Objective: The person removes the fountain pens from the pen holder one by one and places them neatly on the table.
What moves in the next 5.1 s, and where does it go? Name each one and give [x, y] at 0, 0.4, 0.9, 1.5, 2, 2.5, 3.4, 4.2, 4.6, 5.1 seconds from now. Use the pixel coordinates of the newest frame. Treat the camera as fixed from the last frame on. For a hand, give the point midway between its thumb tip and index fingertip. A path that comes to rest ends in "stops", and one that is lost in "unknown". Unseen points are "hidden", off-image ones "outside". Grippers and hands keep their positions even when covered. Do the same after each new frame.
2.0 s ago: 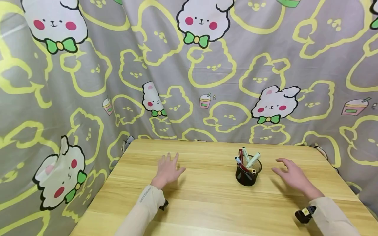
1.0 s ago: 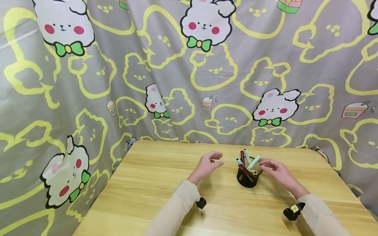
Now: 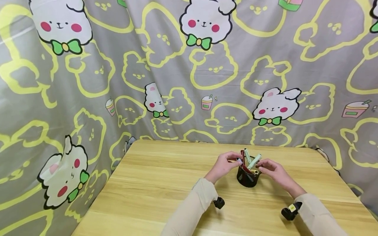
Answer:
light blue fountain pen: [241, 164] [241, 163] [241, 162] [240, 158] [236, 152] [221, 147] [214, 167] [219, 173] [219, 175] [222, 176]
left hand: [244, 160] [244, 161] [244, 161] [241, 151] [236, 141] [221, 135] [214, 153] [219, 159] [219, 161] [223, 164]

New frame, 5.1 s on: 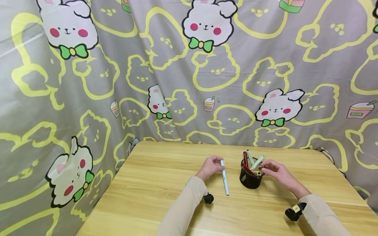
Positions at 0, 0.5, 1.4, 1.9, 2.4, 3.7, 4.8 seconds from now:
left hand: [225, 165] [227, 168] [226, 169] [226, 169] [225, 170] [229, 164] [247, 167]

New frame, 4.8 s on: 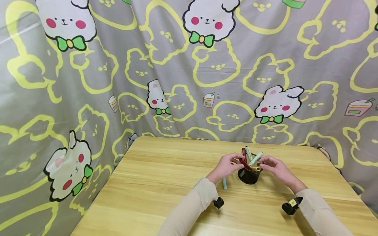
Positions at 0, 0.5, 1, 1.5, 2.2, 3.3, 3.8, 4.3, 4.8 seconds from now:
dark red fountain pen: [247, 168] [247, 168] [247, 166] [246, 164] [244, 160] [220, 146] [213, 156] [212, 161] [213, 164]
left hand: [246, 163] [246, 164] [247, 163] [246, 158] [244, 151] [220, 135] [215, 141] [214, 147] [214, 151]

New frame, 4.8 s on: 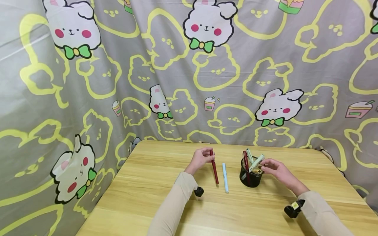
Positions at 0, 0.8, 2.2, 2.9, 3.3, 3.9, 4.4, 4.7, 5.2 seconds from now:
dark red fountain pen: [214, 167] [212, 169] [219, 175] [219, 177] [215, 177] [216, 177] [216, 177] [217, 178] [218, 171]
left hand: [215, 154] [213, 157] [219, 166] stops

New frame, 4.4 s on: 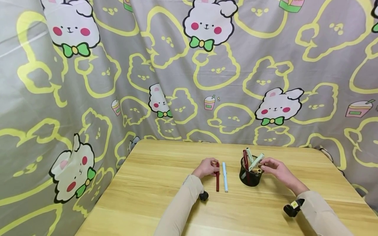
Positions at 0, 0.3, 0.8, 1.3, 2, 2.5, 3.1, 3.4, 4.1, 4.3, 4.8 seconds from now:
dark red fountain pen: [246, 163] [246, 163] [246, 163] [246, 163] [246, 163] [246, 164] [247, 166] [247, 166] [246, 164] [246, 160] [245, 152]
left hand: [220, 167] [220, 167] [220, 165] [232, 156] [246, 152] [247, 154] [248, 157] [250, 158] [250, 154] [250, 150] [244, 139]

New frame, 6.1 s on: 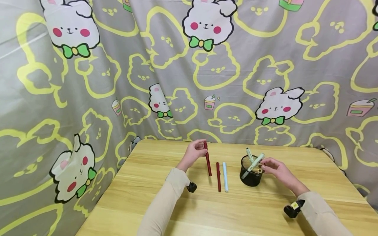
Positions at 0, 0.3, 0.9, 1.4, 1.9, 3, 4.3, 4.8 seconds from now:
dark red fountain pen: [208, 159] [207, 167] [209, 172] [210, 173] stops
left hand: [208, 146] [208, 154] [209, 162] [210, 163] [211, 165] [210, 165] [210, 163] [212, 167]

